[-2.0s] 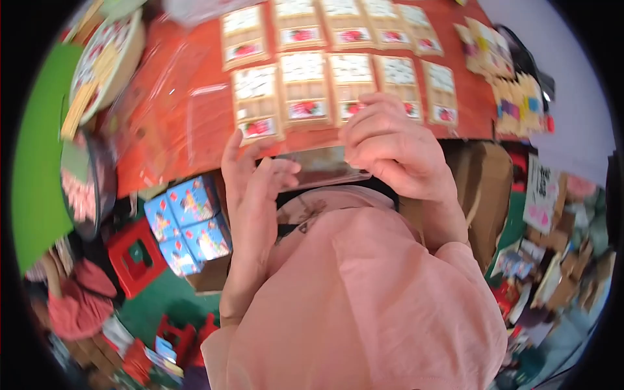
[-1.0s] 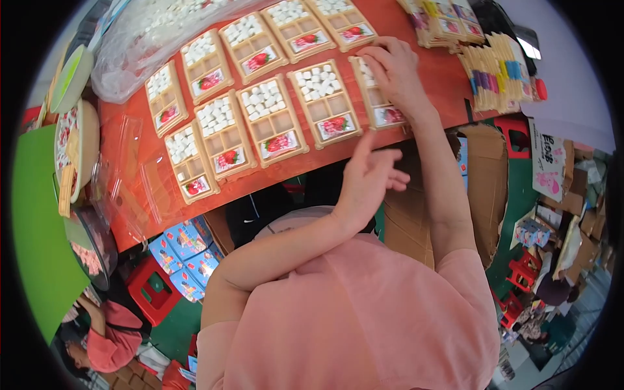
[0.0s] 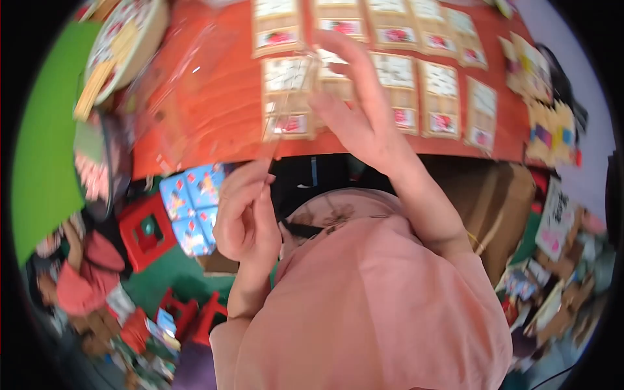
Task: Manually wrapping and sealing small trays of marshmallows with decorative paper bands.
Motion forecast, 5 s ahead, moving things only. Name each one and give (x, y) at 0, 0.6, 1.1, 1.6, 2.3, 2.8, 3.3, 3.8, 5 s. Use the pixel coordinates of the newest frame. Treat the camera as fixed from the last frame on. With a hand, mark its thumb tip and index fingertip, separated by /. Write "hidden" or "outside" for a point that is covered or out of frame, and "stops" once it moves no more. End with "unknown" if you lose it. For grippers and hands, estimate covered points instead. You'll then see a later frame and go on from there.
clear plastic lid: (291, 102) (441, 101) (436, 112) (450, 107) stops
clear plastic lid: (175, 130) (175, 130) (172, 133) (170, 137) (176, 127) (178, 134) (397, 95) (391, 89) (376, 109)
clear plastic lid: (207, 53) (207, 53) (207, 53) (207, 53) (207, 53) (207, 53) (207, 53) (207, 53) (193, 54)
beige marshmallow tray: (440, 99) (440, 99) (436, 112) (450, 107) stops
beige marshmallow tray: (398, 93) (398, 93) (398, 93) (398, 93) (398, 93) (398, 93) (398, 93) (385, 88) (376, 109)
left hand: (265, 186)/(259, 182) (433, 128)/(438, 139) (414, 153)/(409, 166) (204, 169)/(193, 150) (199, 145)/(195, 130) (241, 161)/(236, 153) (397, 146)/(402, 140) (378, 133)/(391, 148) (194, 82)/(194, 72)
right hand: (310, 94)/(315, 41) (437, 67)/(435, 59) (449, 88)/(428, 64) (334, 93)/(307, 78) (215, 114)/(202, 109) (204, 113)/(205, 92) (388, 86)/(421, 46) (367, 79)/(394, 53) (256, 73)/(255, 48)

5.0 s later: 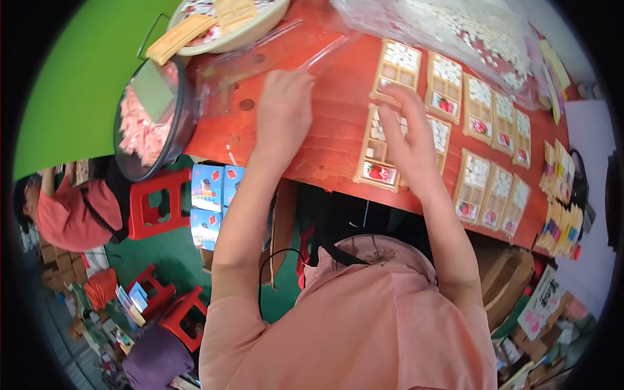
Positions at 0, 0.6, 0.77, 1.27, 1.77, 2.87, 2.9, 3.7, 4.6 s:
clear plastic lid: (320, 60) (431, 153) (431, 151) (434, 150) (433, 155) (434, 162) (434, 162) (441, 164) (441, 164)
clear plastic lid: hidden hidden hidden hidden hidden (292, 23) (286, 22) (386, 142) (378, 145)
clear plastic lid: hidden (214, 87) (214, 87) (214, 87) (214, 87) (214, 87) (214, 87) (214, 87) (219, 122)
beige marshmallow tray: (436, 144) (436, 144) (431, 151) (434, 150) (434, 155) (434, 162) (434, 162) (441, 164) (441, 164)
left hand: (306, 88)/(311, 78) (409, 180)/(418, 183) (408, 179)/(415, 182) (412, 170)/(420, 178) (414, 173)/(418, 191) (292, 43)/(291, 42) (288, 38)/(288, 38) (364, 144)/(357, 129) (243, 145)/(227, 131)
right hand: (379, 113)/(382, 89) (434, 114)/(429, 104) (431, 116)/(433, 106) (444, 115)/(446, 109) (438, 130)/(430, 109) (444, 140)/(432, 118) (444, 139)/(433, 116) (392, 108)/(394, 95) (395, 115)/(385, 99)

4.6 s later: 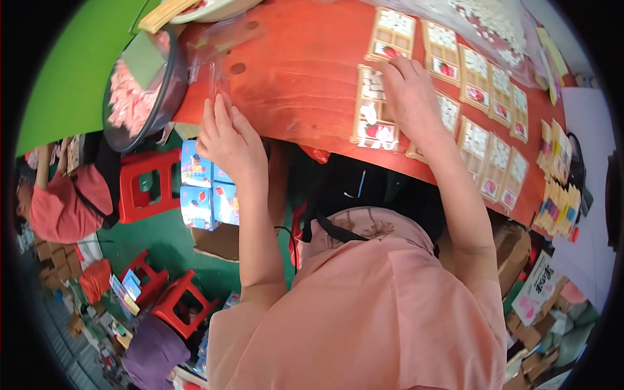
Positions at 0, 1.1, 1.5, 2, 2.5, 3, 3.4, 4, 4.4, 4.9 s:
clear plastic lid: (213, 86) (324, 59) (402, 48) (394, 43) (392, 45) (397, 44) stops
clear plastic lid: hidden hidden hidden hidden (229, 34) (238, 19) (306, 16) (312, 90) (308, 101) (309, 98)
clear plastic lid: hidden hidden hidden hidden (228, 36) (236, 22) (302, 18) (310, 93) (305, 105) (306, 101)
left hand: (237, 109)/(221, 96) (298, 89)/(301, 82) (380, 51)/(380, 52) (375, 46)/(366, 38) (288, 41)/(283, 28) (266, 30)/(270, 20) (286, 7)/(264, 6) (299, 36)/(287, 31) (289, 51)/(280, 43) (287, 51)/(282, 45)
right hand: (394, 82)/(383, 65) (379, 72)/(383, 43) (412, 24)/(416, 17) (403, 24)/(408, 17) (405, 35)/(394, 10) (410, 33)/(399, 11) (304, 47)/outside (303, 82)/(295, 62) (300, 82)/(290, 58) (303, 85)/(292, 57)

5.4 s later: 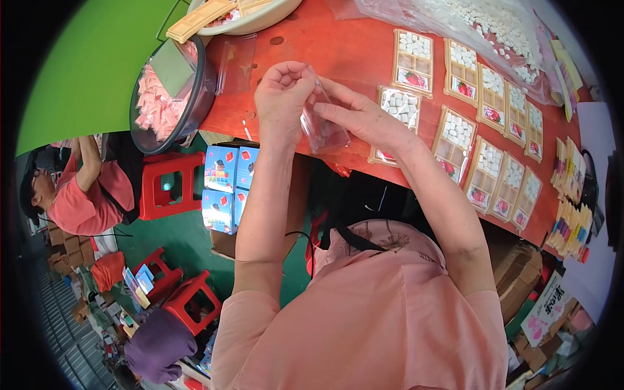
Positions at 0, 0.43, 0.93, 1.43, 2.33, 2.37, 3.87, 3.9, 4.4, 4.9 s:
clear plastic lid: (325, 119) (334, 99) (464, 67) (454, 74) (442, 67) (457, 74) stops
clear plastic lid: (322, 122) (336, 114) (300, 76) (332, 76) (369, 56) (387, 49) (501, 98) (500, 97) stops
clear plastic lid: (235, 64) (235, 64) (235, 64) (235, 64) (235, 64) (235, 64) (235, 64) (235, 64) (262, 58) (364, 69)
clear plastic lid: (233, 66) (233, 66) (233, 66) (233, 66) (233, 66) (233, 66) (233, 66) (233, 66) (260, 60) (362, 71)
left hand: (312, 75)/(303, 66) (310, 68)/(292, 43) (275, 50)/(268, 42) (289, 63)/(283, 55) (323, 42)/(311, 26) (348, 40)/(335, 23) (305, 98)/(300, 89) (295, 96)/(289, 86) (273, 81)/(268, 85) (376, 98)/(387, 99)
right hand: (321, 107)/(312, 83) (321, 80)/(309, 48) (451, 64)/(464, 42) (444, 53)/(465, 53) (448, 59)/(463, 43) (449, 63)/(463, 43) (490, 95)/(502, 90) (491, 94)/(505, 91) (440, 76)/(444, 60) (380, 75)/(366, 55)

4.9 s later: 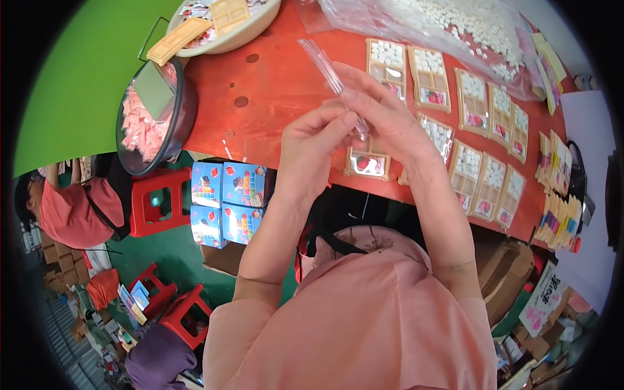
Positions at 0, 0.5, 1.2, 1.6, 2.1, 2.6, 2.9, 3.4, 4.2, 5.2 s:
clear plastic lid: (331, 86) (345, 86) (344, 91) (502, 114) (495, 115) (494, 117) (494, 114) (494, 121) stops
clear plastic lid: (330, 88) (334, 102) (336, 108) (320, 79) (295, 89) (292, 89) (291, 88) (478, 142) (510, 127) (517, 135)
left hand: (345, 113)/(356, 113) (364, 120)/(378, 123) (366, 137)/(374, 131) (309, 111)/(316, 110) (286, 107)/(292, 108) (283, 108)/(291, 108) (284, 107)/(290, 108) (455, 137)/(460, 137) (473, 126)/(473, 101) (443, 126)/(449, 105)
right hand: (346, 91)/(335, 70) (372, 98)/(365, 121) (369, 118)/(349, 126) (492, 131)/(494, 113) (491, 119)/(508, 111) (487, 121)/(503, 116) (484, 119)/(498, 117) (489, 131)/(502, 104) (500, 136)/(514, 128) (532, 178)/(537, 169)

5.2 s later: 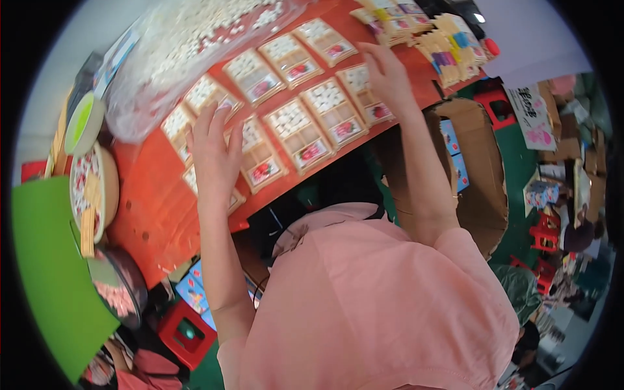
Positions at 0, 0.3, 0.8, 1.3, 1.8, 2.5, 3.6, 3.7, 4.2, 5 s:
left hand: (237, 126)/(226, 109) (241, 189)/(220, 176) (239, 188)/(223, 173) (229, 181)/(208, 168) (231, 187)/(215, 178) (244, 193)/(224, 183) (236, 191)/(221, 180) (236, 193)/(222, 181) (236, 194)/(220, 185) (226, 196)/(216, 191)
right hand: (366, 55)/(362, 44) (351, 101)/(354, 81) (347, 102)/(354, 81) (324, 108)/(338, 79) (322, 117)/(328, 91) (354, 107)/(357, 87) (309, 125)/(301, 100) (311, 125)/(301, 101) (278, 136)/(265, 116) (189, 142)/(177, 131)

